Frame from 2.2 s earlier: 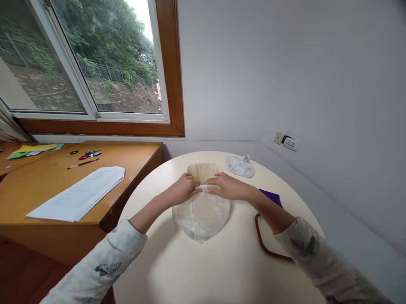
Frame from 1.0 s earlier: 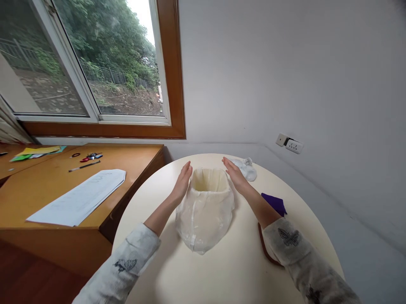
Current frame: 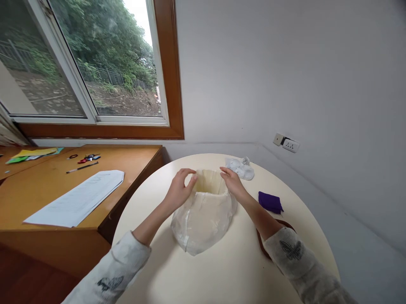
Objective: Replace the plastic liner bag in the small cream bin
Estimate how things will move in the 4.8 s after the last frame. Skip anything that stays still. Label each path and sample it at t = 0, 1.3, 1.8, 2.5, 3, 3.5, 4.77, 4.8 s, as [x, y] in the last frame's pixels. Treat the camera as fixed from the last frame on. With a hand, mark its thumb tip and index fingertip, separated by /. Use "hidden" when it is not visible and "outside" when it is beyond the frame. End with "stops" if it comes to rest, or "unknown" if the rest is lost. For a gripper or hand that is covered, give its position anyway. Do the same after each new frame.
small cream bin: [208, 203] [213, 206] [217, 198] [217, 196] [216, 200] stops
translucent white liner bag: [204, 213] [209, 216] [212, 206] [216, 203] [217, 206] [214, 207] stops
brown bin rim ring: [277, 239] [277, 239] [277, 239] [278, 233] [279, 204] [228, 174] [216, 182] [216, 182]
left hand: [198, 177]/[198, 173] [212, 207]/[211, 214] [219, 193]/[218, 191] [225, 198]/[222, 196] [212, 208]/[211, 200] [215, 179]/[216, 168] [199, 189]/[201, 177] [199, 190]/[201, 177]
right hand: [222, 172]/[219, 167] [210, 197]/[208, 198] [285, 237]/[277, 231] [285, 249]/[284, 253] [294, 228]/[290, 225] [246, 191]/[237, 194] [233, 188]/[229, 190] [233, 189]/[230, 190]

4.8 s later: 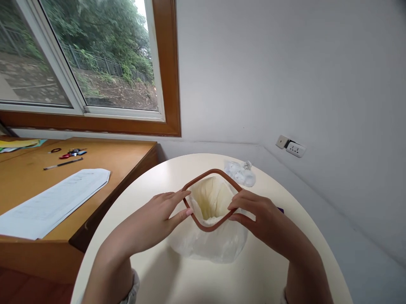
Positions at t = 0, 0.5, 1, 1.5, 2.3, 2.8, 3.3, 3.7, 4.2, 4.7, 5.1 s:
brown bin rim ring: [213, 199] [213, 190] [213, 181] [214, 182] [213, 195] [215, 192] [217, 189] [214, 189] [213, 191] stops
left hand: [189, 212]/[193, 191] [195, 222]/[194, 187] [206, 216]/[198, 190] [210, 209]/[196, 205] [197, 214]/[184, 211] [199, 197]/[198, 198] [196, 197]/[200, 184] [202, 216]/[205, 196] [204, 209]/[203, 204] [203, 209]/[203, 210] [207, 212]/[203, 214]
right hand: [234, 214]/[230, 215] [234, 207]/[231, 205] [233, 201]/[233, 197] [233, 201]/[234, 200] [242, 215]/[234, 195] [231, 213]/[236, 208] [226, 208]/[230, 207] [219, 206]/[226, 206] [219, 206]/[228, 208] [225, 206]/[230, 210] [224, 210]/[231, 215]

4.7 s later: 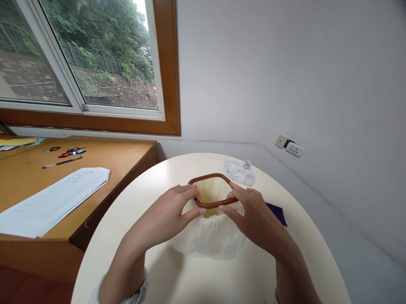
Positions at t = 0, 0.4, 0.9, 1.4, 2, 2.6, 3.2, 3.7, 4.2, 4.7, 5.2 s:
small cream bin: [211, 216] [211, 216] [211, 216] [211, 216] [211, 216] [211, 216] [216, 227] [215, 221] [254, 203] [273, 199] [273, 201]
translucent white liner bag: [208, 224] [208, 224] [208, 224] [208, 224] [208, 224] [208, 224] [218, 244] [222, 233] [260, 212] [275, 205] [271, 207]
brown bin rim ring: [213, 190] [212, 193] [213, 195] [213, 197] [213, 198] [213, 198] [218, 203] [216, 198] [260, 185] [279, 183] [279, 184]
purple cloth: [276, 214] [276, 214] [276, 214] [276, 214] [276, 214] [276, 214] [282, 219] [278, 228] [294, 256] [293, 257] [293, 263]
left hand: [203, 207]/[203, 208] [207, 210]/[203, 212] [206, 215]/[201, 215] [207, 219]/[200, 217] [205, 221]/[205, 221] [204, 222]/[202, 226] [208, 238]/[206, 212] [222, 232]/[190, 195] [271, 217]/[239, 185] [284, 214]/[257, 183] [250, 244]/[240, 205]
right hand: [225, 205]/[230, 209] [224, 209]/[231, 214] [224, 212]/[233, 217] [224, 215]/[234, 214] [225, 211]/[224, 186] [224, 211]/[226, 191] [259, 203]/[258, 193] [272, 238]/[271, 222] [289, 265]/[286, 254] [294, 264]/[291, 261] [299, 268]/[293, 266]

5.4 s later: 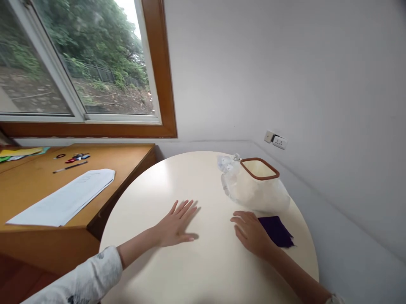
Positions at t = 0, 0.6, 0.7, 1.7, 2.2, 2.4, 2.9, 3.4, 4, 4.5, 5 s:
small cream bin: [256, 183] [256, 183] [256, 183] [256, 183] [256, 183] [256, 183] [256, 183] [256, 183] [254, 183] [218, 193] [197, 195]
translucent white liner bag: [256, 188] [256, 188] [256, 188] [256, 188] [256, 188] [256, 188] [256, 188] [256, 188] [251, 187] [219, 197] [199, 199]
brown bin rim ring: [259, 169] [259, 169] [259, 169] [259, 169] [259, 169] [259, 169] [259, 169] [259, 169] [258, 169] [219, 177] [194, 180]
right hand: [238, 227]/[231, 222] [209, 232]/[204, 213] unknown

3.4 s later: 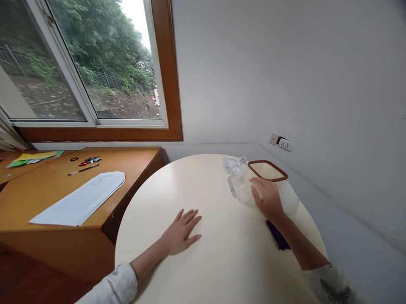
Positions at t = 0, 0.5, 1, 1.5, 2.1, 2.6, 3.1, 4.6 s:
small cream bin: [264, 184] [263, 185] [228, 194] [208, 196] [206, 197] [209, 196] [208, 196] [215, 197]
translucent white liner bag: [264, 189] [260, 189] [229, 198] [209, 200] [205, 202] [209, 199] [212, 201] [212, 206]
brown bin rim ring: [268, 171] [267, 171] [230, 178] [207, 181] [211, 177] [242, 164] [262, 194] [261, 199]
left hand: [198, 237]/[203, 217] [200, 212]/[202, 211] [221, 211]/[202, 185] [212, 206]/[187, 186] [212, 208]/[188, 186] [211, 206]/[187, 184] [211, 206]/[187, 184] [178, 191]/[182, 186]
right hand: [253, 189]/[250, 182] [261, 180]/[261, 180] [227, 192]/[227, 194] [205, 196]/[204, 200] [216, 184]/[212, 189] [239, 180]/[237, 178] [253, 195]/[253, 197] [242, 193]/[236, 191]

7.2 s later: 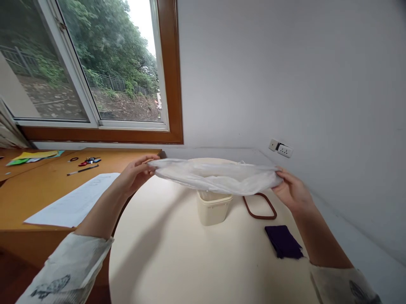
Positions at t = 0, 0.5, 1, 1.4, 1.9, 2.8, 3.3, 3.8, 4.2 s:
small cream bin: [214, 207] [214, 207] [214, 207] [214, 207] [214, 207] [214, 207] [212, 198] stops
translucent white liner bag: [215, 177] [206, 164] [186, 174] [173, 180] [171, 193] [171, 188] stops
left hand: [157, 166]/[160, 159] [203, 145]/[199, 148] unknown
right hand: [275, 172]/[275, 169] [227, 133]/[218, 124] [225, 198]/[219, 191] [222, 207]/[217, 201] [223, 202]/[218, 202] [221, 200]/[216, 200] [224, 198]/[219, 192] [248, 172]/[247, 167] [238, 171]/[242, 168]

